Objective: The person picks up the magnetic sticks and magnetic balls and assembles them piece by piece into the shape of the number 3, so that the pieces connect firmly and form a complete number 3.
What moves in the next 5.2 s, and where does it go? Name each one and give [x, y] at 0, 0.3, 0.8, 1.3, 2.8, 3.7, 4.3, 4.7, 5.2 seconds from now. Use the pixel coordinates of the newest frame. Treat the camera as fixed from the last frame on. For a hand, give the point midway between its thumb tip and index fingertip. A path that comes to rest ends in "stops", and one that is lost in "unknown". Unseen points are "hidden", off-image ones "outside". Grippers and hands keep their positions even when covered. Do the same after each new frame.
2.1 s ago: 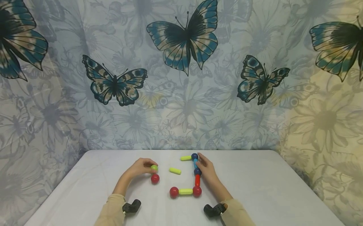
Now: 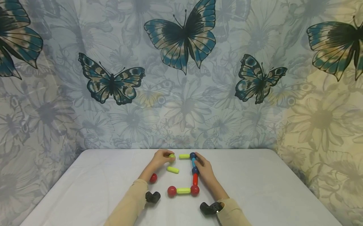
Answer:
yellow-green magnetic stick: [173, 169] [173, 169] [173, 169] [173, 169] [173, 169] [173, 170] [174, 170] [177, 169] [181, 169]
left hand: [179, 157] [180, 157] [182, 157] [183, 157] [177, 156] [177, 169] [177, 171] [180, 170] [184, 170]

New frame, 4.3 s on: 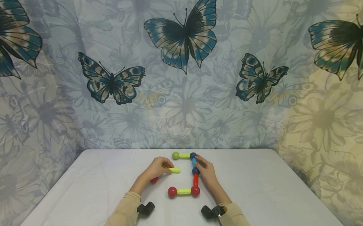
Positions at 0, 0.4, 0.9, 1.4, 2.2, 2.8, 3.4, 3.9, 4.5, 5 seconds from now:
yellow-green magnetic stick: [175, 170] [178, 169] [182, 169] [184, 170] stops
left hand: [177, 171] [180, 170] [184, 170] [187, 171] [189, 171] [189, 171] [179, 166] [169, 171] [162, 177] [164, 175]

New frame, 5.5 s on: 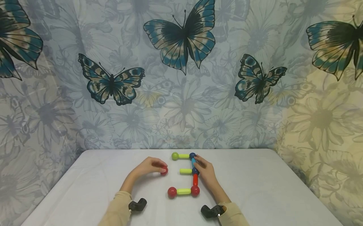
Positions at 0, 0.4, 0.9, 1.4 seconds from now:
red magnetic ball: [164, 171] [169, 171] [174, 170] [176, 171]
left hand: [170, 169] [176, 169] [180, 169] [182, 170]

